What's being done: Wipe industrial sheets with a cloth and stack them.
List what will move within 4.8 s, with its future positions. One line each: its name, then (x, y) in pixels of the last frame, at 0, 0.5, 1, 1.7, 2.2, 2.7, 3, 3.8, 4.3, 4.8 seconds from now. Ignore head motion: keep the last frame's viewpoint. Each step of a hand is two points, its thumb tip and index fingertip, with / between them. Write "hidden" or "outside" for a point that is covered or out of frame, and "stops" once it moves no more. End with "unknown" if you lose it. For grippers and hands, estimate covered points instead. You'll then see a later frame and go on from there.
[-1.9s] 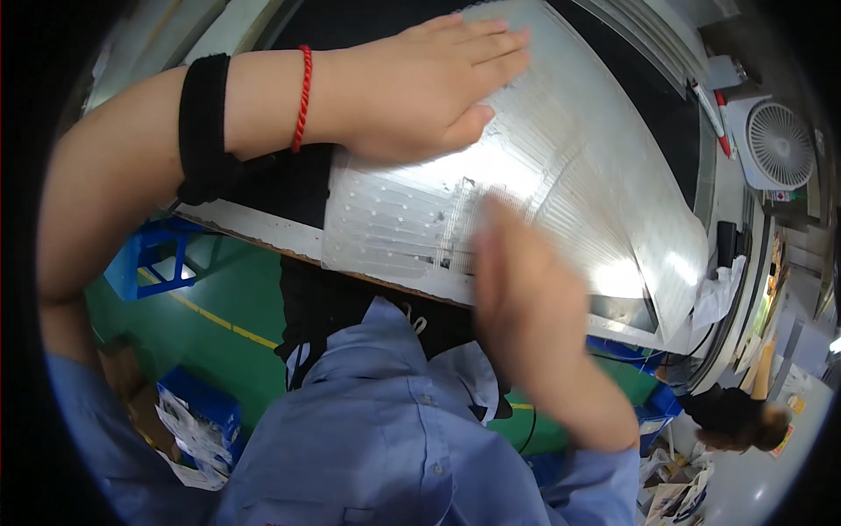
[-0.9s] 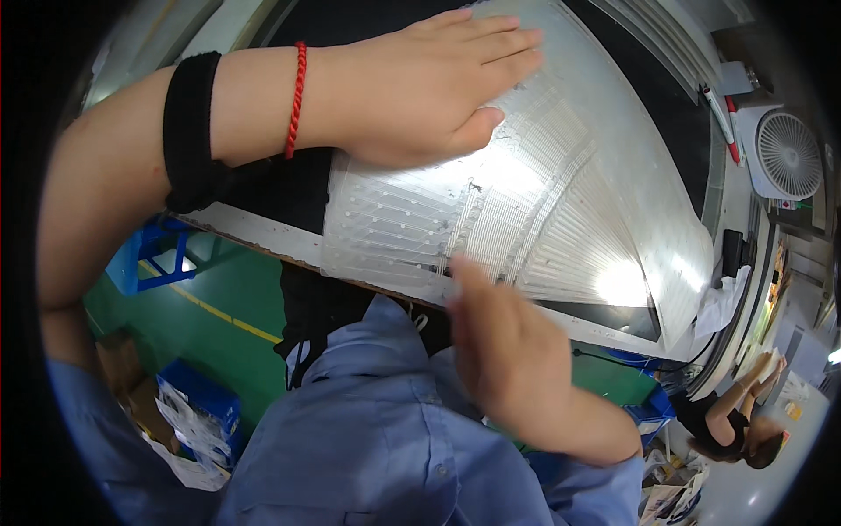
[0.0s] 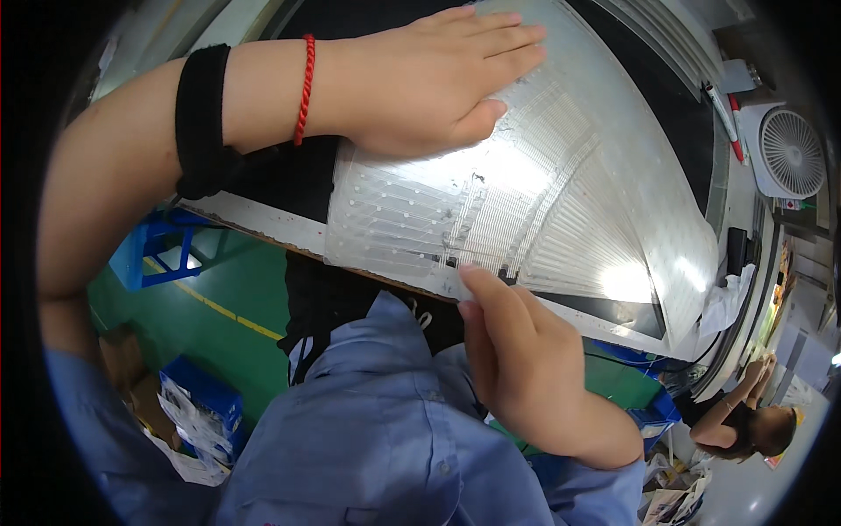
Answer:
stack of translucent plastic sheets: (539, 184) (537, 183) (535, 181) hidden hidden (505, 181) (514, 182) (539, 183) stops
small white scraper: (464, 283) (502, 192) (498, 197) (493, 206) (458, 283) (519, 173) (523, 171) (439, 286) (510, 235) (507, 249)
right hand: (472, 309)/(470, 282) (509, 215)/(508, 181) (463, 287)/(462, 245) (488, 252)/(485, 211) (470, 308)/(464, 279) (518, 216)/(527, 175) (516, 211)/(522, 166) (457, 323)/(452, 285) (510, 265)/(519, 225) (506, 282)/(516, 236)

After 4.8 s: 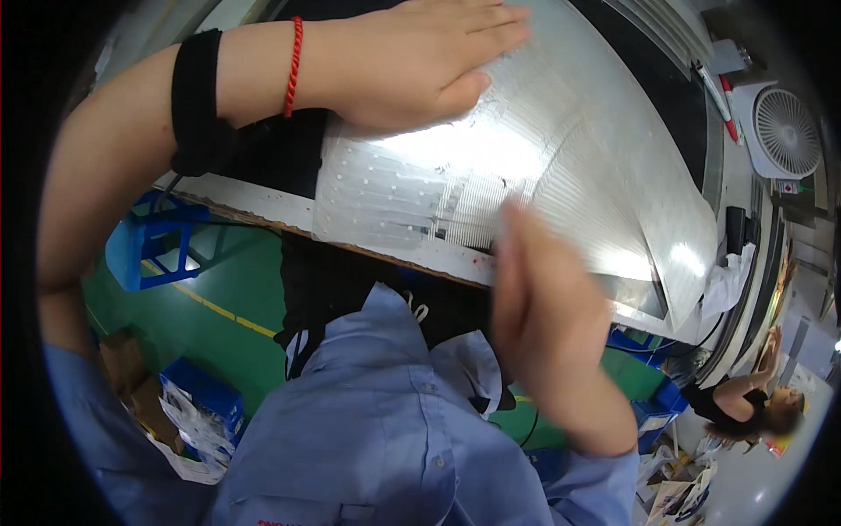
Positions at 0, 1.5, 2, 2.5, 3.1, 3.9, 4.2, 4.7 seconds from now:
stack of translucent plastic sheets: (532, 160) hidden (516, 155) hidden hidden (521, 148) (510, 147) (542, 146)
small white scraper: (501, 224) (499, 203) (557, 107) (494, 168) (537, 129) (555, 111) (533, 114) (660, 129)
right hand: (501, 259)/(509, 210) (503, 228)/(503, 178) (537, 110)/(558, 77) (492, 177)/(500, 158) (534, 153)/(537, 136) (507, 220)/(505, 196) (534, 148)/(532, 125) (656, 130)/(665, 119)

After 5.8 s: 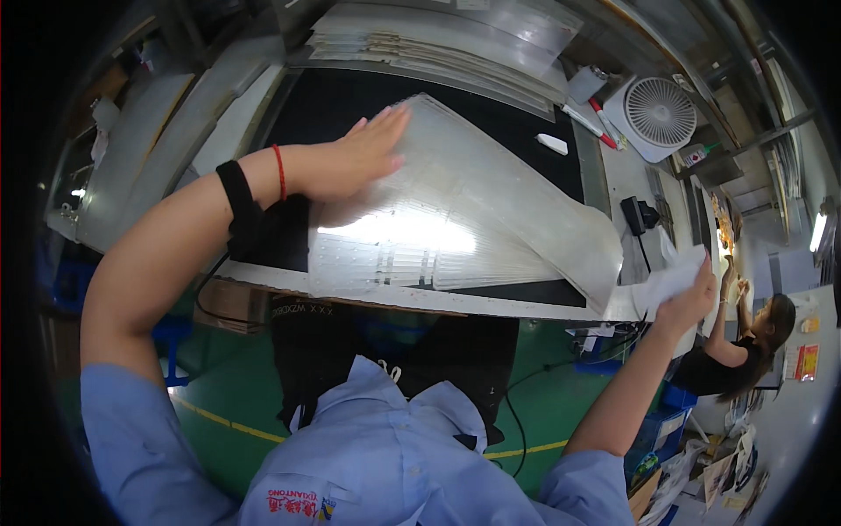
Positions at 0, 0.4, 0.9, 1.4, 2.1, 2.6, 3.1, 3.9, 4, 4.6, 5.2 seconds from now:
stack of translucent plastic sheets: (453, 210) (440, 207) (435, 201) (415, 207) (441, 209) (431, 216) (447, 213) (446, 214) (419, 230) (434, 195) (451, 215)
white cloth: (668, 280) (558, 249) (497, 125) (427, 162) (515, 174) (438, 149) (383, 306) (381, 392) (422, 210) (430, 235) (349, 320)
left hand: (392, 157)/(405, 114) (330, 178)/(348, 128) (323, 251)/(344, 212) (320, 250)/(342, 213) (344, 199)/(364, 165) (351, 157)/(383, 137) (357, 171)/(388, 134) (357, 170)/(387, 132) (358, 169)/(387, 130) (366, 147)/(392, 120) (370, 153)/(403, 125)
right hand: (706, 262)/(696, 254) (580, 246)/(593, 233) (528, 141)/(531, 123) (483, 177)/(455, 154) (535, 183)/(530, 169) (456, 176)/(447, 161) (435, 287)/(410, 279) (395, 345)/(373, 336) (438, 258)/(417, 239) (469, 225)/(447, 205) (408, 292)/(386, 275)

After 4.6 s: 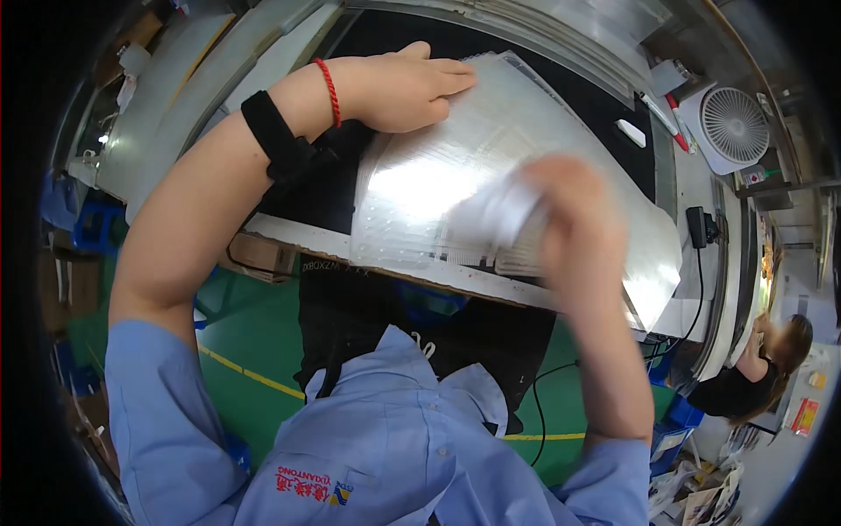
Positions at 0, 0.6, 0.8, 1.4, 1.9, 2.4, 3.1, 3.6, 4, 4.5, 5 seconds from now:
stack of translucent plastic sheets: (499, 164) (515, 190) (507, 189) (512, 174) (510, 184) (499, 177) (493, 195) (488, 193) (474, 206) (440, 287) (197, 305)
white cloth: (499, 210) (389, 292) (536, 111) (466, 244) (450, 214) (696, 206) stops
left hand: (434, 100)/(465, 76) (438, 108)/(477, 84) (433, 108)/(472, 82) (427, 110)/(466, 82) (442, 103)/(476, 75) (378, 397)/(395, 381) (459, 353)/(471, 336) (482, 365)/(487, 359) (509, 361)/(521, 334) (445, 422)/(458, 354) (201, 376)/(205, 350)
right hand: (545, 207)/(526, 181) (463, 270)/(440, 247) (541, 165)/(531, 141) (501, 239)/(490, 220) (464, 287)/(443, 271) (704, 202)/(721, 186) (620, 245)/(656, 209) (624, 247)/(656, 209) (560, 316)/(610, 292) (526, 342)/(507, 299) (173, 364)/(169, 342)

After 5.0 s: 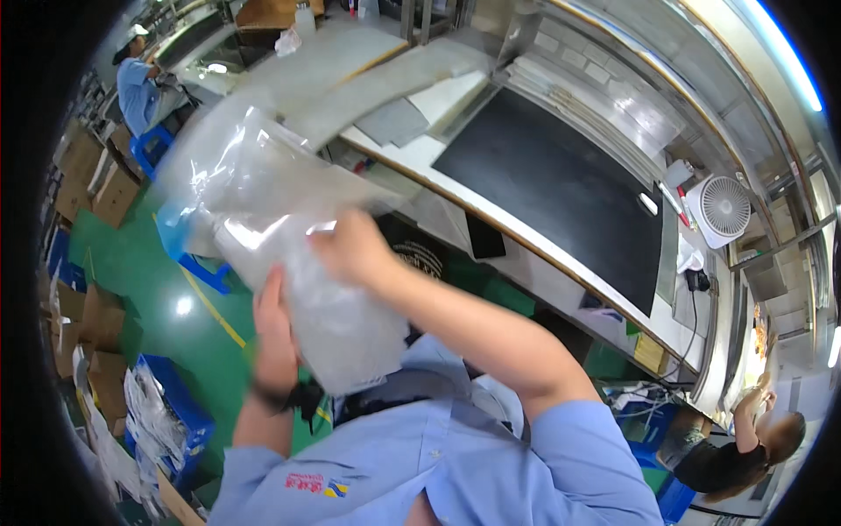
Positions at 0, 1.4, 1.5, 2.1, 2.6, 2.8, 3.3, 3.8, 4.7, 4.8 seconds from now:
stack of translucent plastic sheets: (289, 230) (288, 260) (299, 276) (521, 241) (746, 345) (751, 337) (749, 343) (736, 323) stops
left hand: (280, 274)/(285, 262) (254, 283)/(282, 275) (247, 263)/(291, 258) (488, 156)/(509, 141) (770, 275)/(770, 266) (765, 257)/(753, 250) (570, 398)/(568, 395) (418, 318)/(421, 291) (277, 156)/(297, 164) (286, 129)/(302, 138)
right hand: (298, 225)/(297, 212) (294, 258)/(298, 258) (297, 255)/(311, 254) (578, 361)/(615, 319) (721, 415)/(732, 409) (731, 397)/(736, 391) (716, 397)/(718, 398) (722, 360)/(750, 356) (551, 372)/(556, 360) (563, 370)/(571, 363)

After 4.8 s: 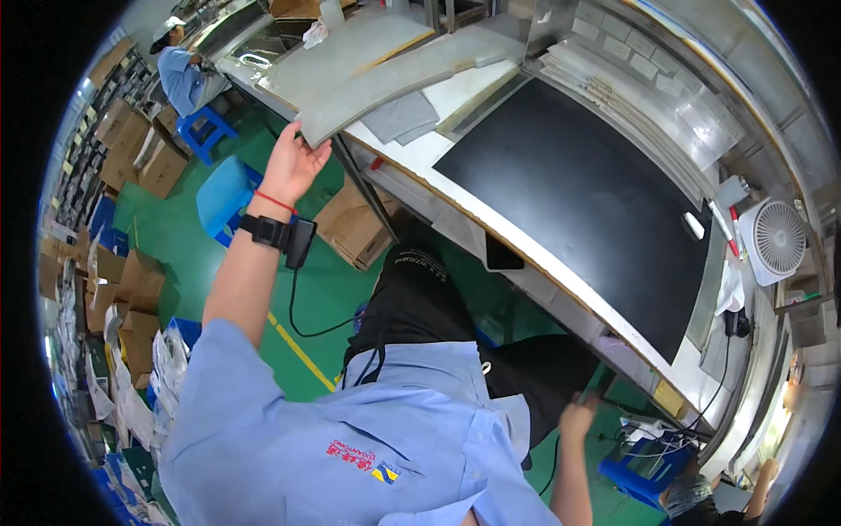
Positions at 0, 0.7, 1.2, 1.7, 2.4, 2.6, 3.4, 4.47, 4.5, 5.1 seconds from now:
stack of notched translucent sheets: (401, 76) (399, 77) (383, 61) (573, 156) (575, 200) (591, 214) (600, 213) (581, 259) (583, 259) (580, 243)
left hand: (300, 121)/(318, 129) (303, 92)/(315, 97) (306, 90)/(304, 71) (367, 210)/(395, 134) (529, 152)/(516, 74) (532, 152)/(527, 137) (521, 107)/(530, 117) (520, 145)/(536, 138) stops
right hand: (576, 398)/(587, 391) (509, 364)/(516, 331) (428, 215)/(424, 192) (593, 103)/(602, 86) (650, 259)/(641, 231) (663, 264)/(675, 218) (731, 313)/(721, 297) (745, 323)/(727, 290) (742, 313)/(722, 285) (651, 179)/(648, 155)

